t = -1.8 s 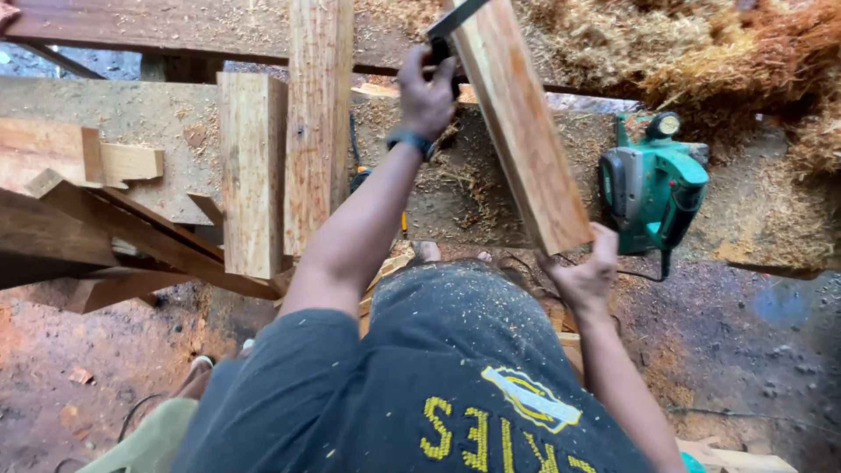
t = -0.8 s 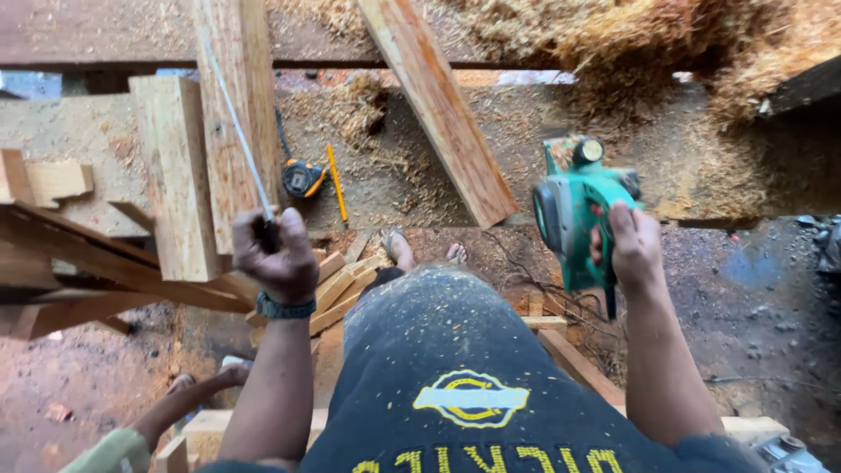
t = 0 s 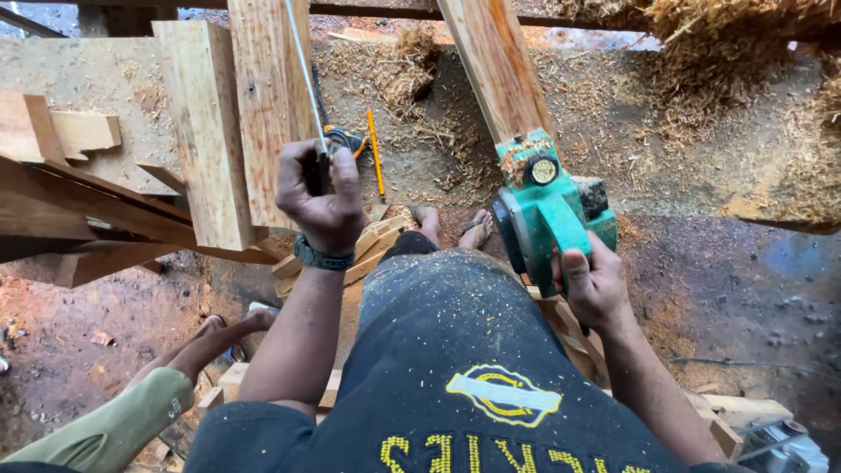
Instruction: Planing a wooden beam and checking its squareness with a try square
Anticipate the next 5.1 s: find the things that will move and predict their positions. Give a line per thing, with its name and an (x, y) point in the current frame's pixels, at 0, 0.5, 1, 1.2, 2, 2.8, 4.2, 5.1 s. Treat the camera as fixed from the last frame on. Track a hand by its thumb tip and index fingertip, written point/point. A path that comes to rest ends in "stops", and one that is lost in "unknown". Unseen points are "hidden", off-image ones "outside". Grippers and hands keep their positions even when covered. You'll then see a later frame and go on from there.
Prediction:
wooden beam: (491, 59) (491, 59) (491, 59) (491, 59) (491, 59) (491, 59) (491, 59) (512, 95)
metal try square with black handle: (307, 81) (228, 94) (305, 100) (343, 97) (269, 100) (333, 146) (306, 97) (579, 55)
green electric planer: (552, 217) (474, 57) (520, 137) (560, 228) (529, 173) outside (665, 160) (665, 160)
left hand: (345, 148)/(335, 145) (278, 172)/(265, 165) (336, 161)/(326, 156) (367, 149)/(358, 146) (315, 163)/(304, 161) (363, 228)/(351, 220) (338, 162)/(335, 162) (462, 145)/(461, 134)
right hand: (566, 247)/(555, 271) (491, 28)/(489, 62) (540, 137)/(532, 165) (580, 256)/(571, 283) (555, 183)/(541, 218) outside (640, 179)/(713, 154) (491, 229)/(591, 191)

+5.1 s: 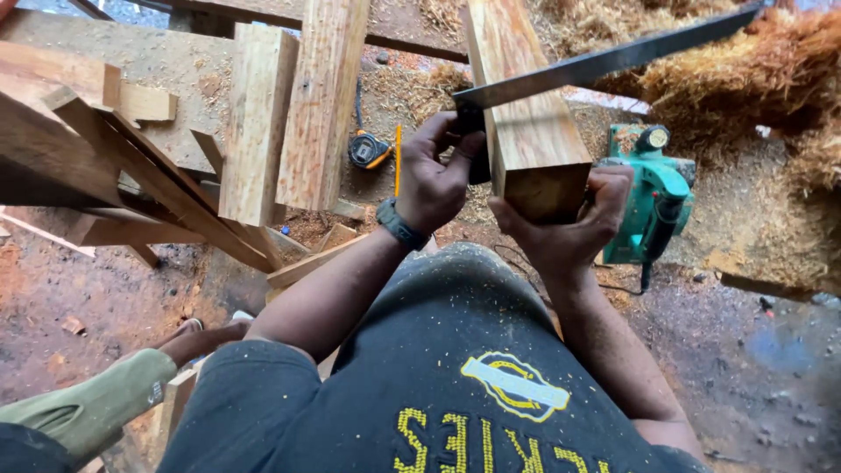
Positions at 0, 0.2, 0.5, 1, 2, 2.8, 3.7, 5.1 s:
wooden beam: (523, 99) (520, 83) (520, 84) (525, 89) (518, 56) (523, 46) (527, 66) (513, 111)
metal try square with black handle: (578, 68) (586, 85) (591, 86) (582, 73) outside outside outside (376, 68)
left hand: (477, 133)/(477, 124) (482, 132)/(487, 121) (483, 132)/(487, 123) (480, 115)/(486, 105) (466, 34)/(470, 25) (440, 14)/(438, 16) (398, 53)/(396, 60) (371, 139)/(365, 140)
right hand: (493, 205)/(580, 184) (490, 196)/(578, 177) (490, 196)/(576, 177) (492, 199)/(576, 179) (488, 210)/(579, 185) (491, 163)/(591, 123) (500, 146)/(601, 116) (536, 240)/(566, 214)

